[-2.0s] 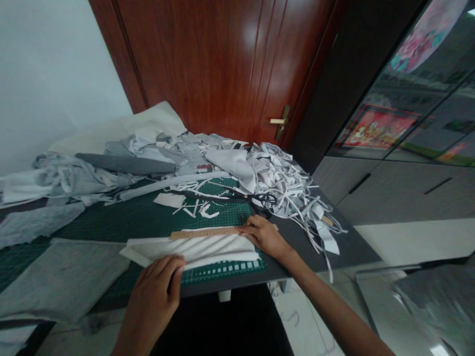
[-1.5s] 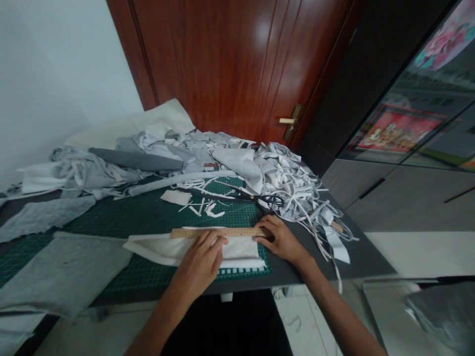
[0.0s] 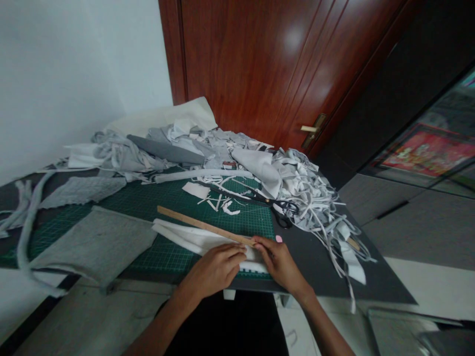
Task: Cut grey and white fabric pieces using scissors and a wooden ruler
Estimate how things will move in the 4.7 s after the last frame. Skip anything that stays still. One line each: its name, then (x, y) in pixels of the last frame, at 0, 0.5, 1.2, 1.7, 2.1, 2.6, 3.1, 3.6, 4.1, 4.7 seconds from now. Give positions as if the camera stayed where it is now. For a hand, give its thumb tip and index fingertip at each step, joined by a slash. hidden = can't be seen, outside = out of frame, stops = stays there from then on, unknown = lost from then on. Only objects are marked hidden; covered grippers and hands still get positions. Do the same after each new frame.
wooden ruler: (209, 227) (218, 236) (216, 236) (214, 235) (212, 232) (209, 229) (215, 218) (215, 214) (212, 216) (189, 225)
folded white fabric piece: (206, 243) (216, 245) (216, 247) (215, 246) (217, 242) (219, 241) (216, 234) (216, 235) (211, 239) (214, 242)
left hand: (237, 261)/(249, 262) (195, 234)/(196, 222) (202, 256)/(211, 245) (200, 250)/(204, 246) (208, 249)/(215, 239) (209, 250)/(218, 241) (210, 250)/(217, 243) (208, 245)/(210, 235) (196, 235)/(198, 226) (197, 239)/(203, 234)
right hand: (255, 246)/(246, 242) (256, 243)/(251, 245) (266, 251)/(249, 242) (256, 249)/(242, 241) (250, 243)/(242, 239) (244, 238)/(246, 237) (244, 228)/(246, 229) (246, 227)/(240, 223) (257, 239)/(249, 236) (238, 242)/(230, 240)

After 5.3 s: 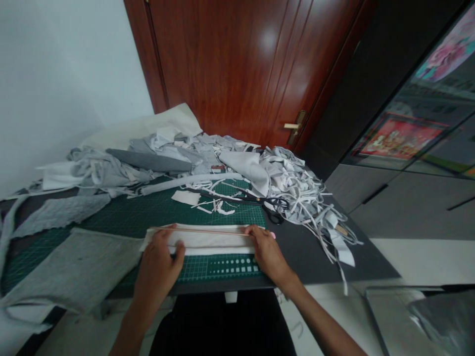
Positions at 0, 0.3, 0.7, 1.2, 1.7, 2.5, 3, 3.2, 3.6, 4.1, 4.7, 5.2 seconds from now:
wooden ruler: (209, 231) (209, 239) (210, 237) (207, 238) (199, 236) (199, 228) (198, 225) (198, 225) (199, 225) (201, 224) (204, 220) (204, 220)
left hand: (181, 241)/(177, 229) (167, 243)/(164, 227) (176, 240)/(171, 228) (187, 244)/(190, 238) (204, 254)/(212, 247) (203, 254)/(211, 250) (205, 252)/(210, 251) (208, 239)/(211, 237) (207, 237)/(212, 233) (205, 236)/(211, 232) (203, 236)/(208, 226) (204, 235)/(206, 227)
right hand: (261, 245)/(244, 238) (266, 243)/(249, 240) (264, 243)/(241, 234) (238, 241)/(233, 238) (231, 238)/(229, 235) (231, 230)/(229, 227) (229, 228)/(227, 225) (229, 228)/(228, 224) (231, 228)/(234, 223) (247, 228)/(250, 222) (247, 224)/(251, 224) (247, 223)/(251, 222)

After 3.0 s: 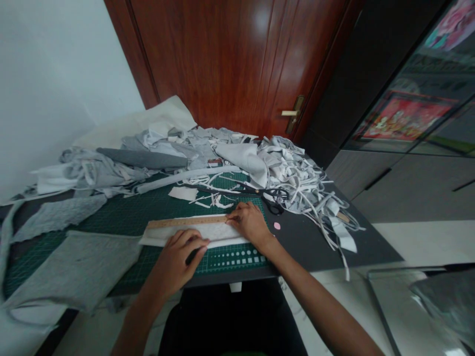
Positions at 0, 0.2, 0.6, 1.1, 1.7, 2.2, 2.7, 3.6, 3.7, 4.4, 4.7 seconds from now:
wooden ruler: (196, 221) (196, 220) (197, 220) (199, 219) (202, 215) stops
folded white fabric piece: (202, 231) (208, 231) (210, 232) stops
left hand: (204, 247)/(209, 245) (206, 234)/(210, 232) (205, 231)/(211, 227) (203, 231)/(210, 227) (202, 231)/(206, 221) (202, 230)/(205, 221) (201, 231)/(204, 222) (202, 230)/(204, 216) (202, 230)/(204, 216) (210, 218)/(221, 220) (213, 216)/(221, 216)
right hand: (228, 221)/(226, 219) (228, 222)/(226, 218) (230, 222)/(233, 216) (246, 220)/(249, 214) (246, 217)/(250, 216) (246, 215)/(249, 215) (246, 214)/(249, 213) (249, 215)/(246, 214) (247, 216)/(242, 216) (249, 218)/(240, 218) (243, 217)/(238, 215)

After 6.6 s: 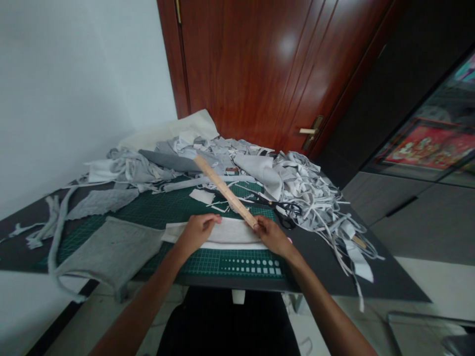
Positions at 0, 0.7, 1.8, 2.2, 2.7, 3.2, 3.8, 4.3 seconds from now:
wooden ruler: (227, 193) (223, 238) (218, 223) (219, 218) stops
left hand: (212, 221)/(221, 223) (152, 205)/(165, 203) (227, 255)/(238, 246) (226, 254)/(237, 247) (227, 253)/(236, 246) (224, 221)/(226, 221) (229, 213)/(229, 216) (224, 214)/(229, 216)
right hand: (253, 225)/(250, 228) (274, 238)/(260, 235) (234, 223)/(232, 226) (233, 220)/(231, 221) (233, 217)/(230, 219) (232, 217)/(230, 215) (233, 215)/(228, 214) (243, 217)/(238, 215)

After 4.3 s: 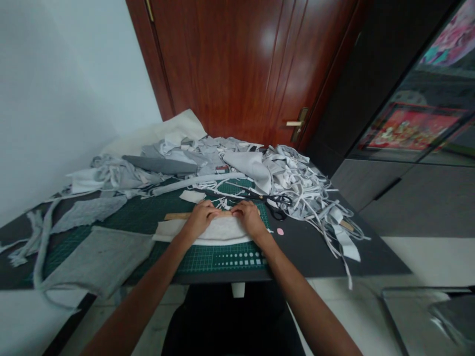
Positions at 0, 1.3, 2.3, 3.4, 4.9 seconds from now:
pink tailor's chalk: (280, 231) (281, 233) (219, 211) (199, 210) (216, 215)
left hand: (216, 213)/(221, 215) (201, 225)/(220, 213) (198, 222)/(201, 220) (181, 224)/(192, 217) (214, 223)/(219, 216)
right hand: (235, 214)/(230, 213) (281, 232)/(278, 232) (216, 212)/(219, 213) (196, 210)/(199, 212) (214, 216)/(217, 218)

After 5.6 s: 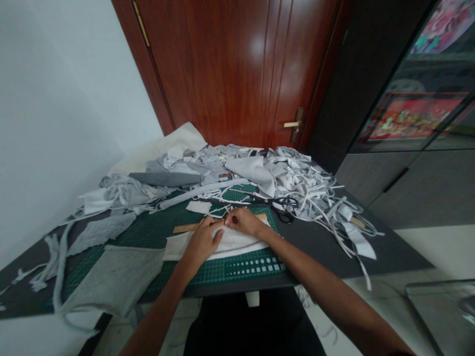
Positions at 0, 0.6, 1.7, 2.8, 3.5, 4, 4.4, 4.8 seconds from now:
pink tailor's chalk: (226, 222) (237, 221) (266, 216) (252, 217) (271, 216) (222, 220) (212, 226) (215, 225)
left hand: (222, 230)/(226, 223) (221, 230)/(226, 223) (221, 230)/(225, 222) (221, 230)/(225, 223) (221, 230)/(225, 220) (221, 231)/(214, 208) (212, 236)/(202, 203) (212, 236)/(204, 204)
right hand: (228, 224)/(225, 225) (239, 222)/(237, 224) (266, 218)/(266, 220) (253, 220)/(251, 222) (270, 217)/(270, 218) (222, 223)/(221, 224) (215, 228)/(212, 229) (218, 227)/(215, 229)

